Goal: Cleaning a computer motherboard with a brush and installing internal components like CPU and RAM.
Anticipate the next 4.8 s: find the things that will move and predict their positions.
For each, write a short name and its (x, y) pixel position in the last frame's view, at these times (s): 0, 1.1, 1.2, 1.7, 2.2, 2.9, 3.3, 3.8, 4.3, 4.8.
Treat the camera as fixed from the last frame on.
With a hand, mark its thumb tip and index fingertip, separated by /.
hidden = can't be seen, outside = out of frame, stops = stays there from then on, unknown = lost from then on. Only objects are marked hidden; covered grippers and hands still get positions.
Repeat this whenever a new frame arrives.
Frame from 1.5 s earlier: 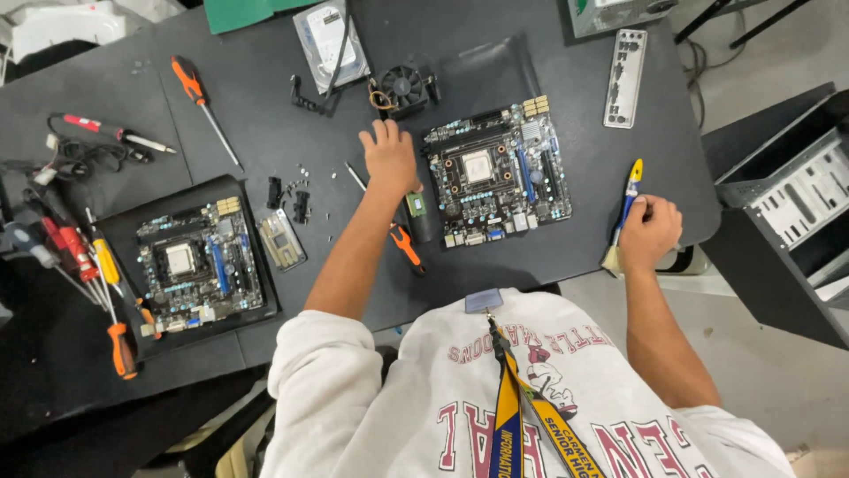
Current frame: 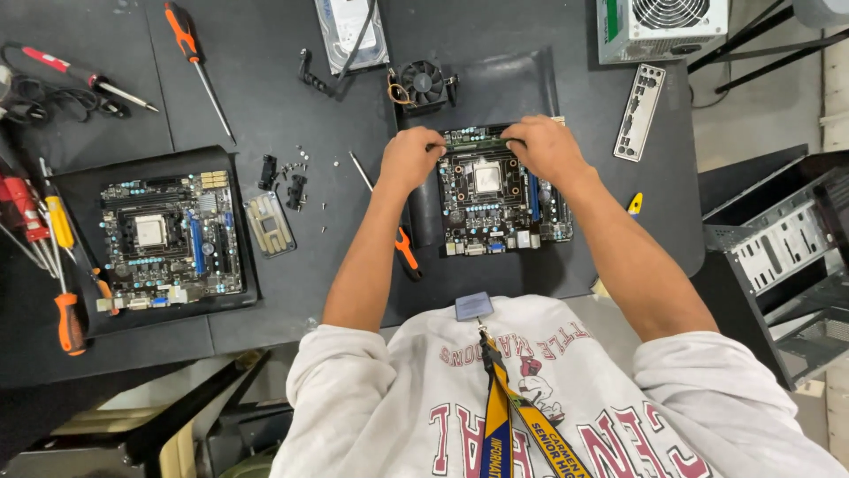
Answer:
black CPU cooling fan: (422, 82) (422, 82) (422, 82) (422, 82) (422, 82) (431, 85) (466, 116) (498, 191) (490, 206) (454, 191)
silver finned heatsink: hidden hidden hidden hidden hidden hidden (486, 130) (521, 202) (513, 215) (524, 201)
left hand: (439, 149)/(446, 145) (460, 125)/(457, 125) (468, 101)/(459, 97) (460, 99)/(448, 73) (461, 96)/(452, 73) (427, 108)/(431, 53) (477, 158)/(470, 82) (525, 232)/(506, 162) (516, 244)/(499, 178) (472, 212)/(452, 166)
right hand: (512, 143)/(507, 139) (478, 107)/(488, 97) (478, 108)/(487, 99) (481, 109)/(483, 93) (477, 110)/(487, 89) (655, 227)/(650, 222) (653, 212)/(657, 206) (526, 221)/(524, 170) (510, 227)/(512, 186) (541, 201)/(526, 168)

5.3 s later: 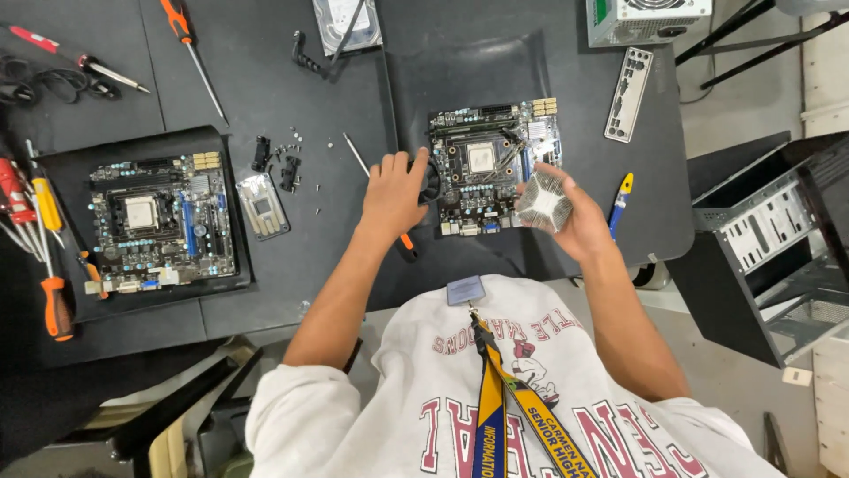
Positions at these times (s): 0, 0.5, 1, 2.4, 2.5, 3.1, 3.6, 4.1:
silver finned heatsink: (544, 202) (558, 206) (579, 220) (566, 235) (568, 237) (573, 252) (577, 253) (495, 244)
motherboard with copper-ringed CPU socket: (496, 167) (496, 167) (496, 167) (497, 169) (497, 169) (503, 149) (498, 103) (496, 103)
black anti-static mat: (475, 149) (475, 149) (475, 149) (475, 149) (475, 149) (480, 134) (481, 109) (478, 109)
metal heatsink retention clip: (507, 159) (507, 159) (511, 154) (414, 127) (414, 127) hidden hidden (409, 140)
left hand: (421, 208)/(423, 153) (439, 205)/(435, 150) (513, 183)/(499, 162) (488, 130)/(477, 107) (487, 130)/(477, 108) (496, 116)/(489, 87) (487, 64)/(479, 41) (413, 101)/(406, 99)
right hand: (567, 178)/(537, 164) (587, 180)/(553, 170) (610, 197)/(578, 186) (591, 211)/(557, 203) (591, 212)/(557, 206) (597, 224)/(560, 220) (600, 224)/(562, 226) (491, 211)/(474, 221)

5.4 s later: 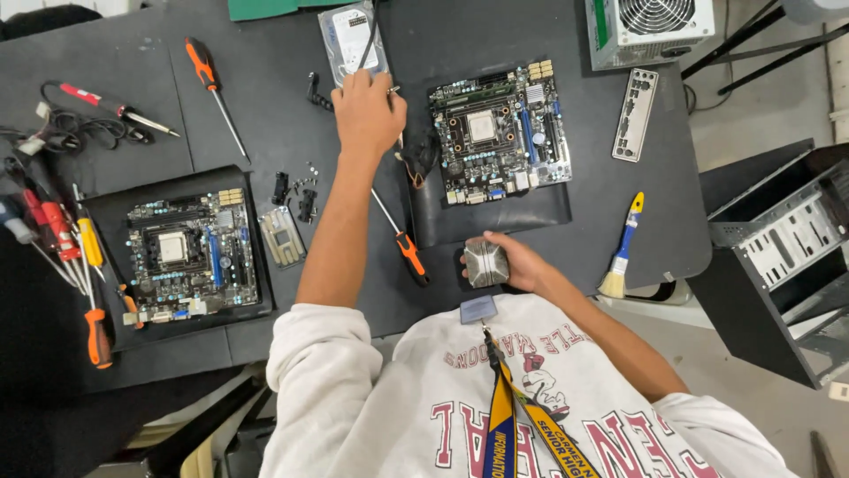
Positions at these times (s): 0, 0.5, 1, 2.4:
black CPU cooling fan: (421, 149) (419, 159) (412, 163) (470, 204)
silver finned heatsink: (486, 262) (487, 261) (486, 235) (533, 208)
motherboard with copper-ringed CPU socket: (499, 133) (499, 133) (500, 106) (514, 39)
black anti-static mat: (483, 139) (483, 139) (483, 115) (500, 73)
metal heatsink retention clip: (395, 113) (398, 143) (379, 148) (424, 193)
left hand: (387, 94)/(386, 93) (421, 154)/(396, 150) (403, 155)/(388, 153) (422, 209)/(406, 196)
right hand: (484, 235)/(466, 245) (486, 232)/(465, 242) (481, 204)/(467, 217) (545, 177)/(538, 182)

